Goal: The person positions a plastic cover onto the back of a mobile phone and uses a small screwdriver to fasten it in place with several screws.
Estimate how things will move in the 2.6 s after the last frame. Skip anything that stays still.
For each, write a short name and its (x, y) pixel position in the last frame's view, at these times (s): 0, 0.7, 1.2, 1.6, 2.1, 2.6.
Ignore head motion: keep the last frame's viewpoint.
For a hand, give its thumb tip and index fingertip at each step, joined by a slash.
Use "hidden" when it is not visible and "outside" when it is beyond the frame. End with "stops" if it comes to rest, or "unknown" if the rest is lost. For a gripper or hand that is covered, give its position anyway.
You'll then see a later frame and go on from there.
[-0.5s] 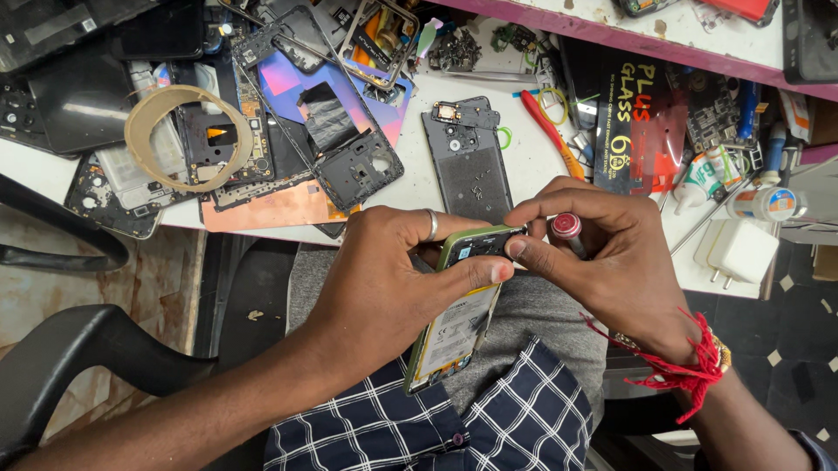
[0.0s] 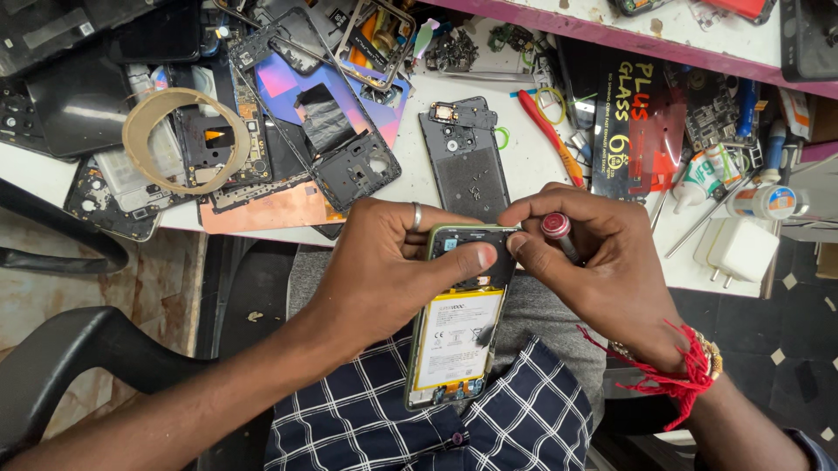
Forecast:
green phone with exposed battery: (458, 318) (423, 300) (441, 301) (442, 302) (444, 306) (443, 313)
small silver screwdriver with red cap: (558, 230) (582, 192) (620, 206) (585, 231) (573, 244) (581, 239)
left hand: (487, 256)/(496, 237) (443, 208)/(452, 223) (459, 216)/(477, 231) (460, 215)/(479, 223) (466, 219)/(480, 241) (469, 223)/(472, 255)
right hand: (514, 242)/(506, 228) (573, 194)/(588, 173) (596, 204)/(654, 187) (565, 235)/(621, 223) (544, 241)/(589, 233) (541, 261)/(581, 215)

